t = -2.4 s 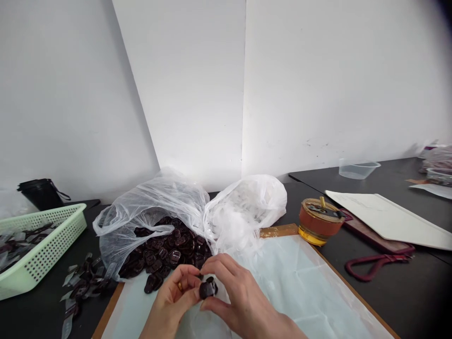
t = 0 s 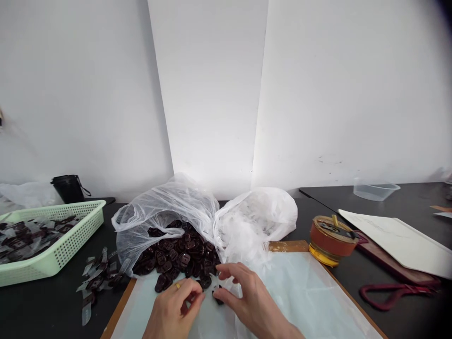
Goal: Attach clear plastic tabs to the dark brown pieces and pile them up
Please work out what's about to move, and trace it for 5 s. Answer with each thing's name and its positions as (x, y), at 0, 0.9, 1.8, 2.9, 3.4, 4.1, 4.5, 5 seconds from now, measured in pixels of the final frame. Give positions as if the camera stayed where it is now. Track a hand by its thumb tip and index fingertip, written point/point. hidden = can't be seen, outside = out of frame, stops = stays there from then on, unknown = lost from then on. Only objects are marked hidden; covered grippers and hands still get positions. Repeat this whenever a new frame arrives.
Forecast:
dark brown plastic piece: hidden (196, 289) (195, 280) (206, 298) (207, 296) (205, 302) (206, 292) (208, 296)
clear plastic tab: hidden (231, 284) (216, 283) (212, 297) (211, 293) (209, 300) (208, 292) (211, 292)
left hand: (200, 294)/(202, 303) (195, 289)/(199, 281) (200, 281)/(198, 266) (208, 289)/(206, 280) (206, 291)/(206, 281) (207, 295)/(212, 287) (207, 295)/(210, 279) (207, 292)/(212, 283)
right hand: (220, 293)/(216, 270) (228, 272)/(230, 274) (215, 286)/(220, 284) (214, 302)/(215, 299) (210, 296)/(212, 296) (208, 304)/(204, 293) (210, 293)/(210, 293) (214, 287)/(216, 291)

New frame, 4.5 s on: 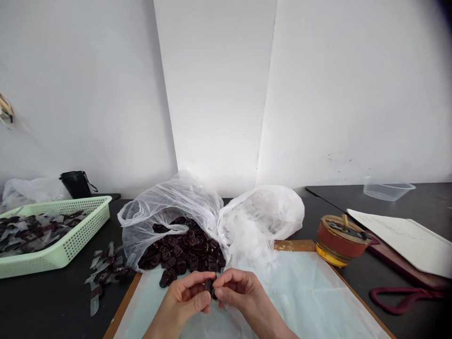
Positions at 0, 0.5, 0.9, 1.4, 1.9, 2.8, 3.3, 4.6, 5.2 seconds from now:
dark brown plastic piece: (210, 288) (213, 292) (213, 293) (216, 299) (217, 299) (220, 294) (220, 292) hidden hidden
clear plastic tab: (213, 288) (216, 289) (216, 291) (220, 295) (219, 295) (207, 287) (215, 289) hidden hidden
clear plastic tab: hidden hidden hidden hidden hidden hidden hidden (220, 279) (229, 275)
left hand: (212, 292)/(215, 276) (212, 288)/(217, 280) (211, 293)/(216, 279) (215, 305)/(221, 287) (214, 293)/(223, 289) (201, 272)/(195, 281) (212, 282)/(212, 283) (219, 293)/(223, 279) (203, 277)/(208, 272)
right hand: (215, 289)/(215, 289) (220, 284)/(221, 288) (217, 288)/(218, 286) (221, 302)/(224, 285) (218, 297)/(224, 283) (223, 301)/(215, 292) (218, 300)/(213, 290) (224, 270)/(224, 275) (233, 259)/(230, 269)

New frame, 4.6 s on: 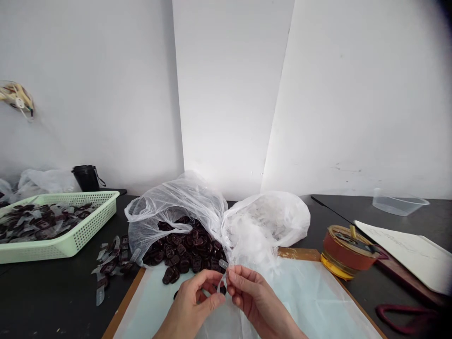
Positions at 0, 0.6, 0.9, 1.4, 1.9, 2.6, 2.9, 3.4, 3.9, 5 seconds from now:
dark brown plastic piece: (222, 289) (222, 289) (222, 294) (213, 277) (211, 275) (218, 284) (220, 289) (217, 293) (213, 296) (217, 292)
clear plastic tab: (223, 281) (233, 277) (236, 282) (227, 276) (224, 283) (224, 292) (224, 295) (221, 291) (216, 296) (220, 292)
left hand: (222, 294)/(226, 281) (206, 277)/(211, 272) (218, 304)/(232, 293) (210, 271)/(213, 268) (209, 270)/(211, 267) (213, 284)/(211, 289) (213, 295)/(210, 294) (214, 298)/(213, 285) (213, 303)/(210, 269) (217, 297)/(217, 283)
right hand: (228, 272)/(228, 277) (238, 262)/(234, 271) (239, 262)/(238, 270) (228, 277)/(226, 283) (225, 282)/(226, 290) (226, 295)/(226, 299) (224, 295)/(226, 300) (221, 302)/(220, 285) (216, 295)/(214, 295) (223, 285)/(220, 287)

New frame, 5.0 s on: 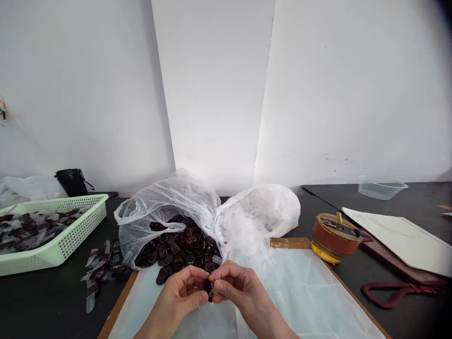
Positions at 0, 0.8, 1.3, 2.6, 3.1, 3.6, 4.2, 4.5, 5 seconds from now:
right hand: (214, 280)/(212, 283) (213, 289)/(218, 289) (209, 291)/(203, 289) (213, 289)/(205, 296) (216, 290)/(207, 296) (218, 290)/(209, 298) stops

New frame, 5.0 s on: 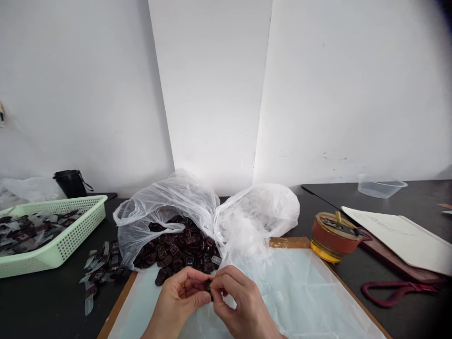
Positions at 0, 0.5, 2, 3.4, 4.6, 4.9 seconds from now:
clear plastic tab: (216, 260) (216, 260) (216, 260) (216, 260) (213, 265) (210, 273)
dark brown plastic piece: hidden hidden hidden (197, 295) (192, 280) (193, 276)
left hand: (212, 295)/(209, 281) (211, 294)/(209, 281) (203, 277)/(207, 274) (106, 252)/(106, 247) (199, 280)/(201, 275) (200, 276)/(203, 272)
right hand: (219, 287)/(211, 297) (217, 289)/(209, 299) (214, 297)/(207, 287) (229, 265)/(226, 263) (220, 269)/(223, 274) (219, 272)/(212, 272)

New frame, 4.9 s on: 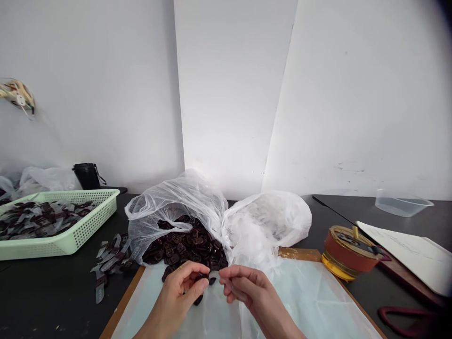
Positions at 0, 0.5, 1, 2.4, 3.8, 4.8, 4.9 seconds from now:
clear plastic tab: (218, 276) (229, 273) (226, 282) (220, 295) (221, 292) stops
dark brown plastic piece: (201, 278) (199, 270) (203, 276) (204, 281) (211, 286) stops
left hand: (208, 278)/(211, 274) (199, 262)/(199, 266) (203, 267)/(199, 275) (210, 286)/(208, 274) (211, 291)/(211, 277) (214, 295)/(215, 280) (214, 295)/(214, 280)
right hand: (229, 277)/(221, 275) (233, 265)/(224, 273) (226, 275)/(222, 297) (221, 296)/(221, 308) (224, 295)/(224, 305) (219, 289)/(220, 308) (220, 294)/(220, 308)

